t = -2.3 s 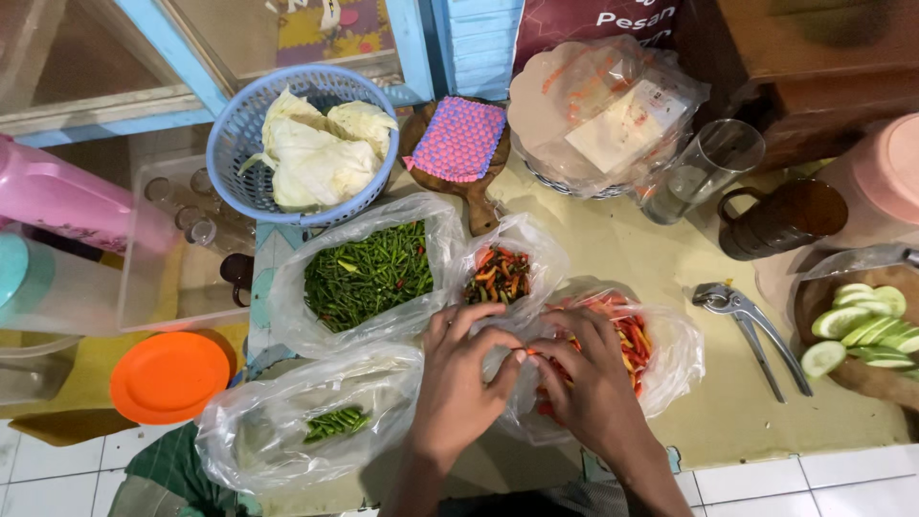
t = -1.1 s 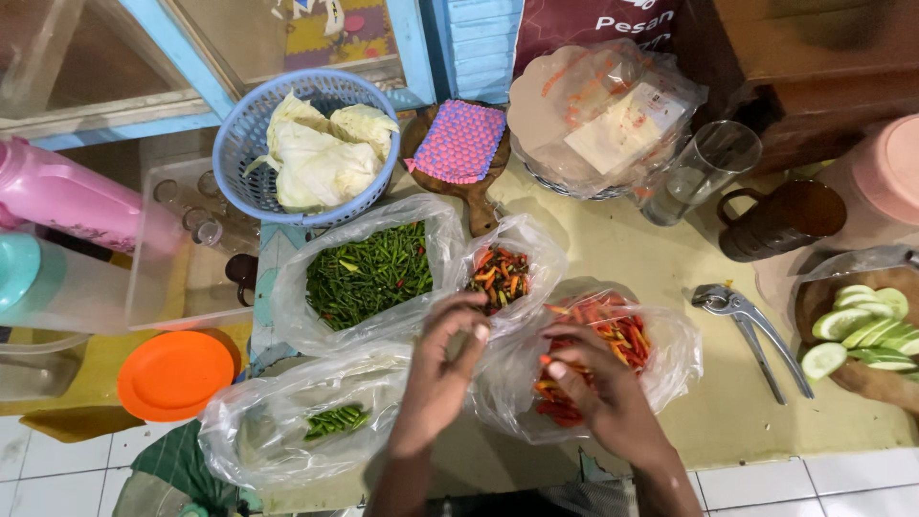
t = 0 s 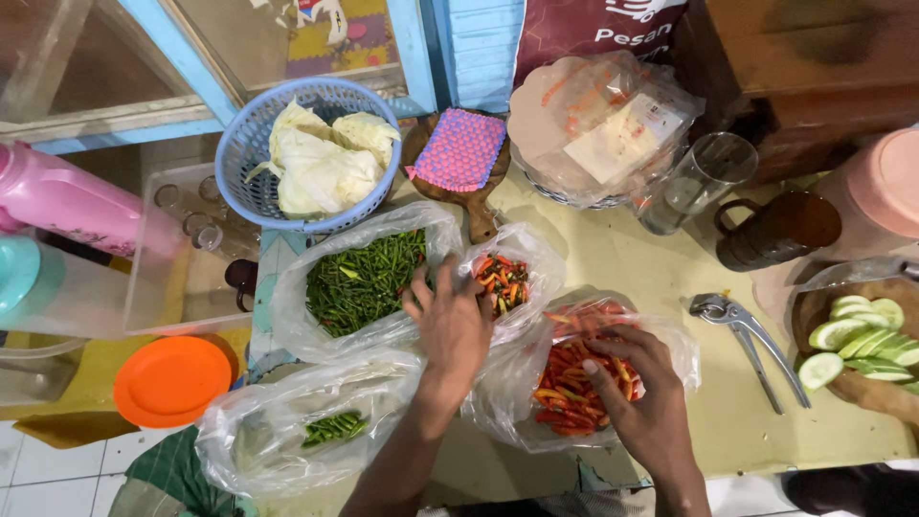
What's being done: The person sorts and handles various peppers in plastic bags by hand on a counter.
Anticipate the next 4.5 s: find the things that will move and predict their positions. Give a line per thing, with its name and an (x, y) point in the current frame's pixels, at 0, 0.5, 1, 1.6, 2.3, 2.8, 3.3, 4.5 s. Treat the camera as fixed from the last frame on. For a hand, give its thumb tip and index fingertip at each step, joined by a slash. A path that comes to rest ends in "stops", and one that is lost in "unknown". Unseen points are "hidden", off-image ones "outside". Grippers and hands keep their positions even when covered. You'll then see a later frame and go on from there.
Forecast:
orange chili pepper: hidden hidden (519, 330) (534, 348) (522, 364) (568, 355) hidden hidden
left hand: (490, 299)/(479, 288) (496, 303)/(486, 295) (511, 345)/(507, 339) (519, 366)/(507, 341) (506, 368)/(503, 357) (483, 323)/(477, 315) (485, 282)/(499, 266) (528, 355)/(524, 342)
right hand: (590, 369)/(596, 345) (572, 372)/(575, 347) (535, 361)/(540, 333) (535, 363)/(537, 342) (526, 377)/(528, 358) (576, 371)/(579, 354) (590, 371)/(595, 356) (550, 346)/(546, 337)

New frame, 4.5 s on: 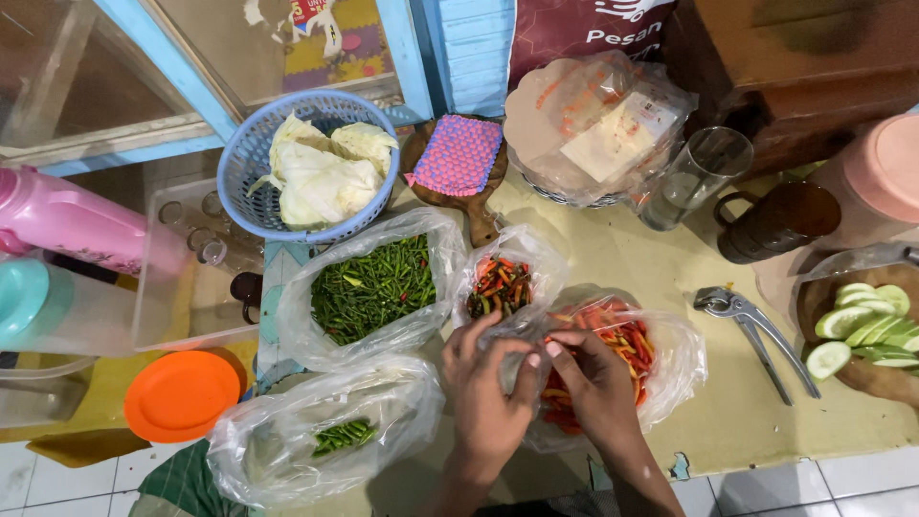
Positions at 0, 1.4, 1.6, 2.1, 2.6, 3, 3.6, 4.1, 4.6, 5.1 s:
small red chili pepper: (546, 343) (560, 362) (585, 354) hidden hidden hidden hidden hidden hidden hidden
red chili pepper: hidden hidden hidden hidden hidden (514, 325) (538, 358) (537, 374) (583, 363) hidden
left hand: (531, 360)/(526, 348) (509, 359)/(510, 353) (476, 323)/(474, 317) (494, 297)/(495, 289) (494, 294)/(482, 291) (500, 340)/(492, 328) (518, 369)/(516, 353) (522, 376)/(522, 368) (484, 324)/(483, 316) (480, 294)/(486, 282)
right hand: (554, 350)/(549, 341) (569, 363)/(563, 358) (592, 362)/(591, 359) (596, 365)/(595, 354) (599, 361)/(597, 356) (545, 366)/(551, 337) (540, 369)/(539, 350) (535, 386)/(539, 371) (584, 376)/(583, 363) (596, 374)/(599, 348)

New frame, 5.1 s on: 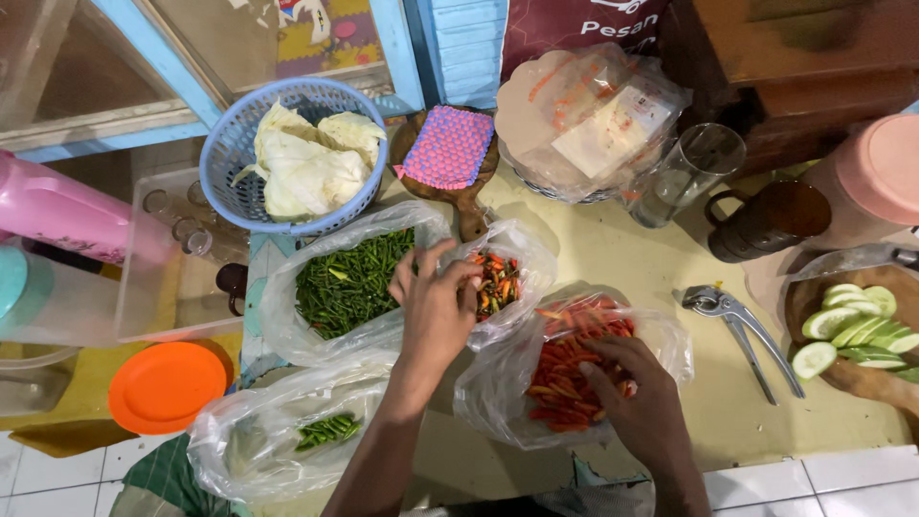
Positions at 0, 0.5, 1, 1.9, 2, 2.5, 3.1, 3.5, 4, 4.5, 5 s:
orange-red chili pepper: hidden hidden hidden (521, 349) (522, 350) (563, 347) hidden hidden hidden hidden hidden
yellow-orange chili pepper: hidden hidden hidden hidden hidden hidden hidden (514, 300) (548, 333) (536, 353) (522, 361)
left hand: (472, 289)/(478, 276) (456, 280)/(455, 262) (485, 295)/(479, 290) (502, 345)/(507, 338) (502, 347)/(508, 341) (464, 284)/(465, 276) (467, 267)/(462, 258) (505, 313)/(502, 303) (522, 348)/(513, 326) (514, 358)/(509, 345) (505, 367)/(504, 355)
right hand: (586, 370)/(589, 344) (584, 364)/(585, 344) (571, 364)/(574, 343) (523, 365)/(528, 351) (523, 366)/(525, 356) (562, 363)/(566, 352) (581, 360)/(587, 342) (545, 354)/(545, 333) (548, 343)/(544, 332) (534, 363)/(533, 346) (532, 371)/(531, 358)

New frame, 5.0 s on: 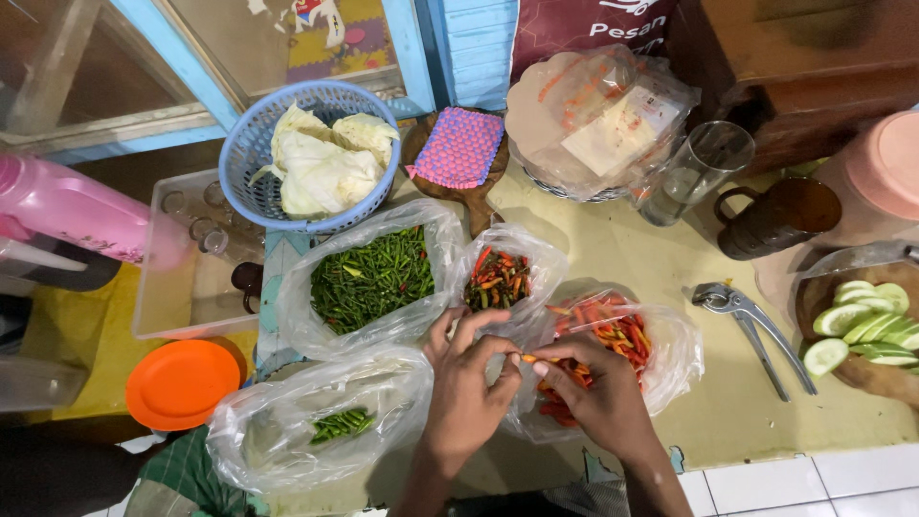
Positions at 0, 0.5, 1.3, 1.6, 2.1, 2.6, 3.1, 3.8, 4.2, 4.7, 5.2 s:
long red chili pepper: hidden hidden hidden hidden (505, 265) (506, 282) (551, 347) (547, 351) (556, 355) (548, 360) (539, 356)
left hand: (513, 365)/(512, 353) (518, 373)/(524, 374) (476, 270)/(478, 264) (486, 264)/(475, 257) (501, 277)/(491, 264) (516, 294)/(498, 274) (555, 365)/(548, 334) (518, 346)/(514, 337) (530, 359)/(523, 346) (522, 361)/(517, 349) (515, 358)/(511, 351)
right hand: (540, 369)/(539, 356) (552, 375)/(537, 368) (599, 360)/(595, 342) (601, 358)/(596, 342) (591, 358)/(590, 341) (563, 358)/(567, 336) (563, 358)/(562, 343) (561, 369)/(561, 350) (549, 367)/(551, 342) (545, 371)/(543, 346) (539, 367)/(539, 352)

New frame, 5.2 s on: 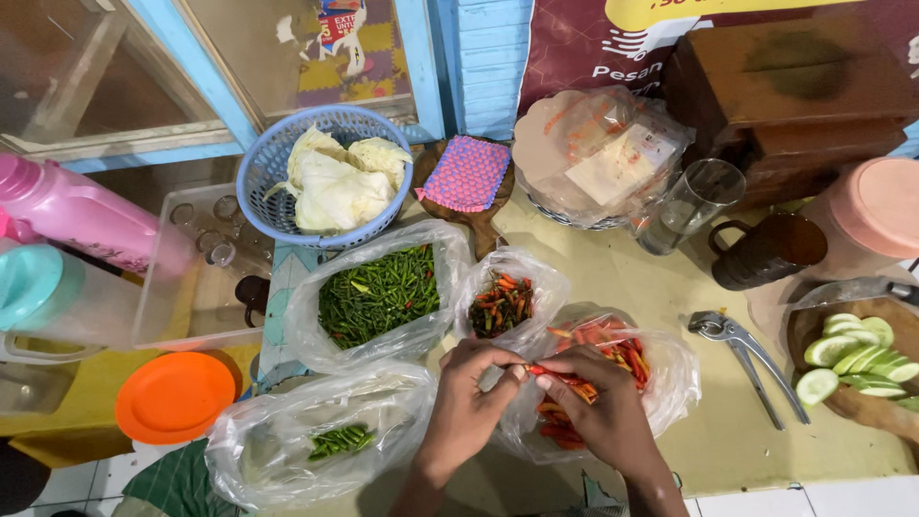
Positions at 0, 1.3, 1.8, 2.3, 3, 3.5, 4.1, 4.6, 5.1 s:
orange chili pepper: hidden hidden (543, 357) (548, 371) (539, 374) (543, 383) (563, 377) hidden hidden
left hand: (519, 373)/(515, 366) (490, 289)/(489, 282) (522, 365)/(520, 352) (526, 374)/(524, 362) (522, 382)/(523, 368) (527, 383)/(532, 377) (468, 336)/(468, 325) (477, 299)/(486, 293) (494, 295)/(492, 287)
right hand: (542, 382)/(541, 368) (602, 378)/(610, 359) (550, 376)/(559, 347) (546, 385)/(547, 362) (545, 387)/(545, 370) (555, 390)/(543, 381) (576, 390)/(570, 375) (589, 378)/(599, 362) (592, 376)/(597, 360)

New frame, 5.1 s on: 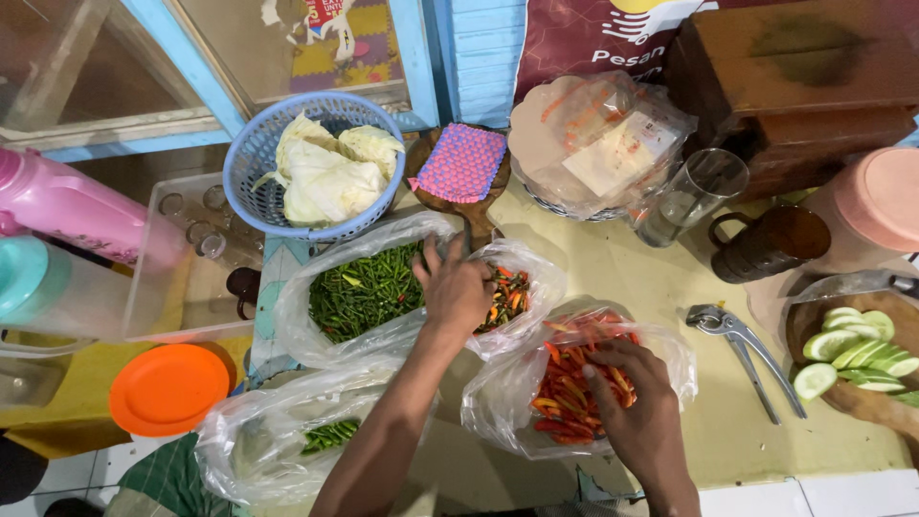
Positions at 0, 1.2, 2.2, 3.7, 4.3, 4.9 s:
thin red chili pepper: hidden (505, 288) (527, 310) (558, 349) hidden hidden
left hand: (492, 289)/(489, 280) (493, 277)/(490, 274) (510, 318)/(509, 310) (467, 328)/(471, 317) (486, 287)/(500, 279) (503, 289)/(507, 283)
right hand: (589, 373)/(595, 357) (568, 362)/(572, 342) (536, 320)/(540, 306) (560, 379)/(558, 363) (606, 379)/(612, 360) (607, 377)/(610, 360)

